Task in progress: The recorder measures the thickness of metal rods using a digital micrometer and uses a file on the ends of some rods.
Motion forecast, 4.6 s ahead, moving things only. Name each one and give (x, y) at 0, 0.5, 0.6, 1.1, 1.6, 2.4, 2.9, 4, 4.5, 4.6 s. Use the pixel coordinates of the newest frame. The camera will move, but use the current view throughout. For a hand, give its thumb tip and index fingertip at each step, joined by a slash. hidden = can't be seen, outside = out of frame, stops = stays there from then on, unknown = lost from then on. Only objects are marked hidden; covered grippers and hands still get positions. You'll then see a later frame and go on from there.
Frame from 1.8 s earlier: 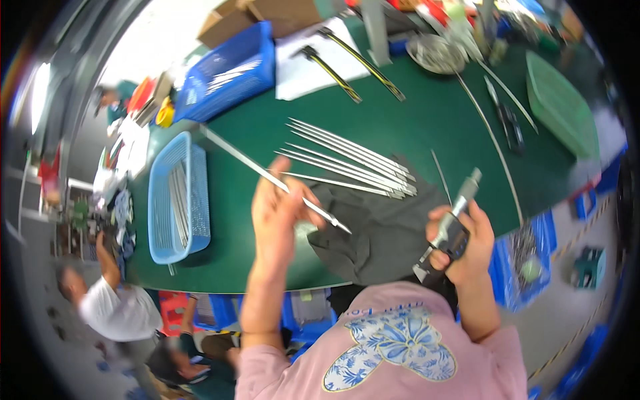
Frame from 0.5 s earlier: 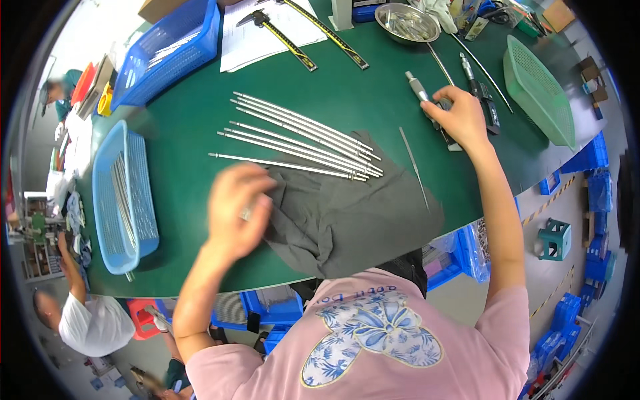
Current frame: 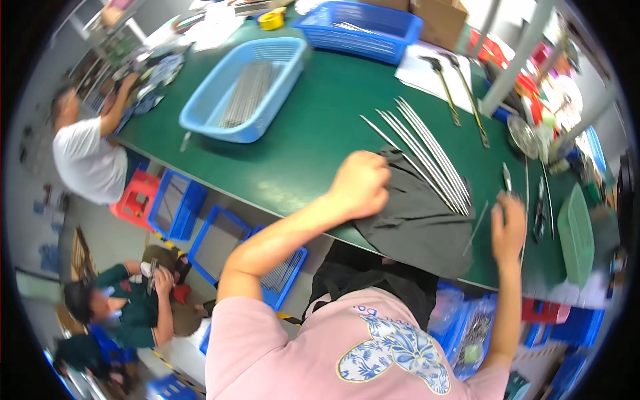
digital micrometer: (507, 195) (519, 221) stops
flat metal file: (476, 227) (476, 227) (476, 227) (486, 218) (471, 232) (455, 279) (459, 273) (470, 273) (459, 271) (461, 267)
silver metal rod: (412, 163) (412, 163) (412, 163) (412, 163) (436, 170) (418, 247) (421, 250) stops
left hand: (375, 191)/(381, 182) (392, 208)/(397, 177) (384, 195)/(381, 184) (416, 178)/(421, 175) (417, 146)/(426, 144) (423, 257)/(435, 252) (442, 265)/(449, 261) (444, 272)/(450, 268) stops
right hand: (496, 210)/(502, 196) (457, 249)/(467, 218) (472, 237)/(482, 227) (485, 233)/(489, 235) (446, 249)/(473, 243) (446, 301)/(459, 285) (449, 297)/(454, 283) (453, 282)/(462, 280) (451, 282)/(457, 276) (455, 279)/(459, 273)

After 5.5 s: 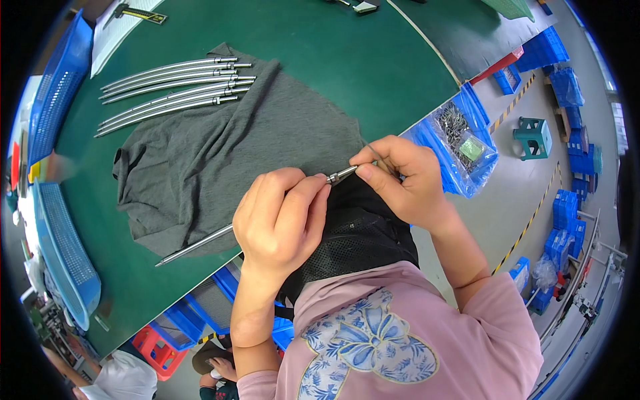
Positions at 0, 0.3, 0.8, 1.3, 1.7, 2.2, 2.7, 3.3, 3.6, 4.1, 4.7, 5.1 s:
flat metal file: (377, 155) (382, 129) (450, 120) (353, 163) (342, 175) (332, 159) (344, 183) (350, 188) (346, 183) (330, 157) (339, 179) (396, 142)
left hand: (317, 184)/(316, 180) (316, 184)/(317, 181) (305, 190)/(304, 187) (315, 178)/(315, 173) (317, 178)/(316, 171) (318, 178)/(317, 169) (316, 180)/(316, 171) (318, 180)/(317, 170) (316, 179)/(317, 170) (314, 179)/(316, 170) (314, 179)/(314, 173) (311, 178)/(311, 172)
right hand: (363, 171)/(361, 162) (375, 156)/(373, 149) (435, 121)/(442, 109) (369, 204)/(363, 186) (359, 207)/(354, 179) (354, 199)/(344, 178) (360, 214)/(350, 190) (369, 227)/(356, 194) (365, 222)/(352, 194) (360, 204)/(340, 174) (363, 215)/(349, 191) (360, 170)/(369, 148)

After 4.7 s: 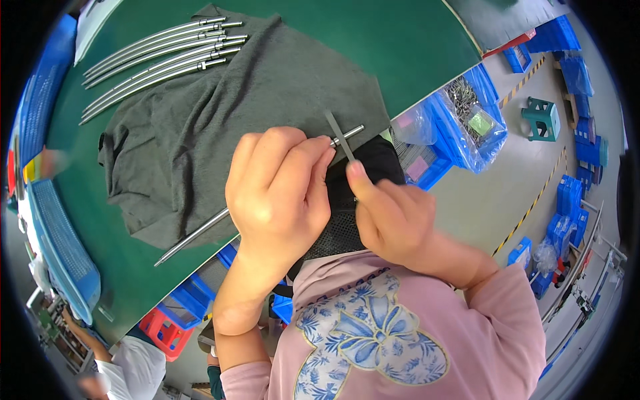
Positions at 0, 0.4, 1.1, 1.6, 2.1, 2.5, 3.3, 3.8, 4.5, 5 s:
flat metal file: (347, 151) (411, 112) (400, 131) (375, 97) (392, 86) (373, 83) (353, 98) (374, 147) (342, 131) (351, 141)
silver metal rod: (259, 191) (258, 191) (256, 191) (253, 195) (238, 178) (265, 187) (266, 196) (263, 192) stops
left hand: (318, 152)/(320, 145) (315, 151)/(316, 144) (320, 151)/(322, 144) (313, 160)/(318, 152) (290, 112)/(295, 100) (324, 138)/(336, 120) (316, 156)/(319, 144) (321, 151)/(325, 142) (323, 144)/(323, 133) (322, 145)/(325, 132)
right hand: (373, 191)/(358, 164) (370, 141)/(382, 117) (374, 132)/(375, 106) (388, 130)/(381, 120) (402, 115)/(406, 128) (391, 112)/(383, 95) (387, 126)/(371, 103) (407, 182)/(393, 153) (379, 183)/(358, 151) (382, 189)/(358, 149)

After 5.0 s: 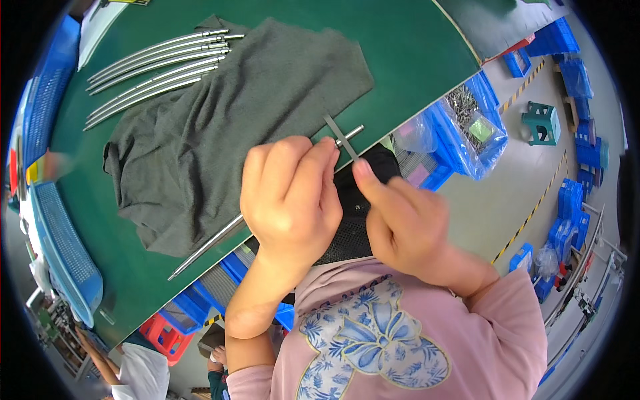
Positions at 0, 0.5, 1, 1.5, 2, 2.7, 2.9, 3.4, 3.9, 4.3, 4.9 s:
flat metal file: (351, 152) (359, 165) (352, 159) (347, 151) (373, 65) (381, 128) (356, 145) (349, 148) (344, 138) (410, 132) (319, 227)
silver metal rod: (265, 200) (265, 202) (265, 200) (266, 199) (261, 201) (263, 201) (264, 201) (263, 201) (265, 203) (260, 203) (183, 327)
left hand: (323, 156)/(326, 145) (323, 159)/(327, 147) (323, 160)/(326, 148) (322, 154)/(324, 145) (318, 157)/(320, 148) (321, 154)/(323, 146) (324, 164)/(328, 150) (326, 165)/(329, 151) (327, 163)/(330, 154) (326, 163)/(329, 153) (90, 384)/(88, 376)
right hand: (382, 199)/(358, 161) (392, 204)/(364, 169) (375, 201)/(358, 167) (374, 198)/(356, 165) (371, 107)/(379, 96) (382, 160)/(381, 161) (371, 177)/(364, 183) (365, 178)/(357, 183) (362, 173)/(359, 178) (372, 128)/(400, 113) (306, 247)/(297, 237)

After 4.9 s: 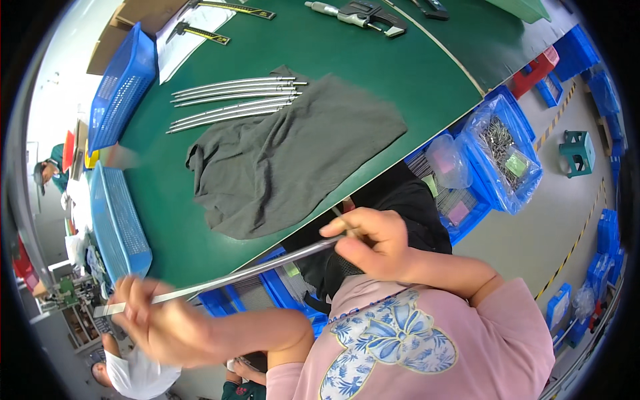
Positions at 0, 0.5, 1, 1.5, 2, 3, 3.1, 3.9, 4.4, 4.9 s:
flat metal file: (348, 226) (408, 119) (410, 111) (399, 140) (396, 173) (384, 177) stops
silver metal rod: (225, 281) (304, 205) (312, 201) (317, 214) (318, 214) (311, 204) stops
left hand: (110, 317)/(111, 310) (212, 266)/(216, 247) (299, 221)/(293, 213) (356, 188)/(356, 173) (353, 196)/(361, 171) (358, 174)/(358, 167) stops
right hand: (336, 240)/(330, 233) (389, 154)/(384, 143) (396, 148)/(388, 139) (415, 169)/(403, 143) (412, 204)/(400, 172) (406, 205)/(390, 183) (407, 206)/(391, 183) (409, 213)/(389, 177) (402, 213)/(384, 178) (398, 205)/(382, 174)

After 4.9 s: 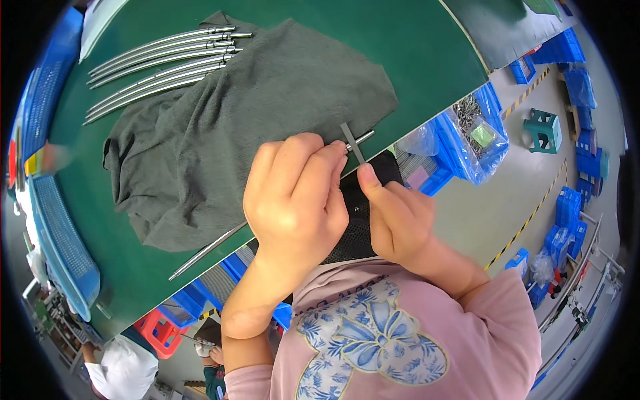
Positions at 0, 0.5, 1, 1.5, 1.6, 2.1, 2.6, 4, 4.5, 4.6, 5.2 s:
flat metal file: (361, 160) (361, 163) (358, 149) (348, 134) (362, 165) (360, 164) (391, 98) (383, 102) (387, 132) (387, 117) (373, 146)
right hand: (376, 192)/(361, 158) (378, 197)/(365, 165) (385, 200)/(367, 162) (379, 192)/(360, 156) (379, 195)/(365, 164) (376, 194)/(364, 166) (379, 138)/(381, 119) (390, 150)/(393, 117) (395, 173)/(395, 137) (401, 160)/(395, 126) (397, 187)/(386, 153)

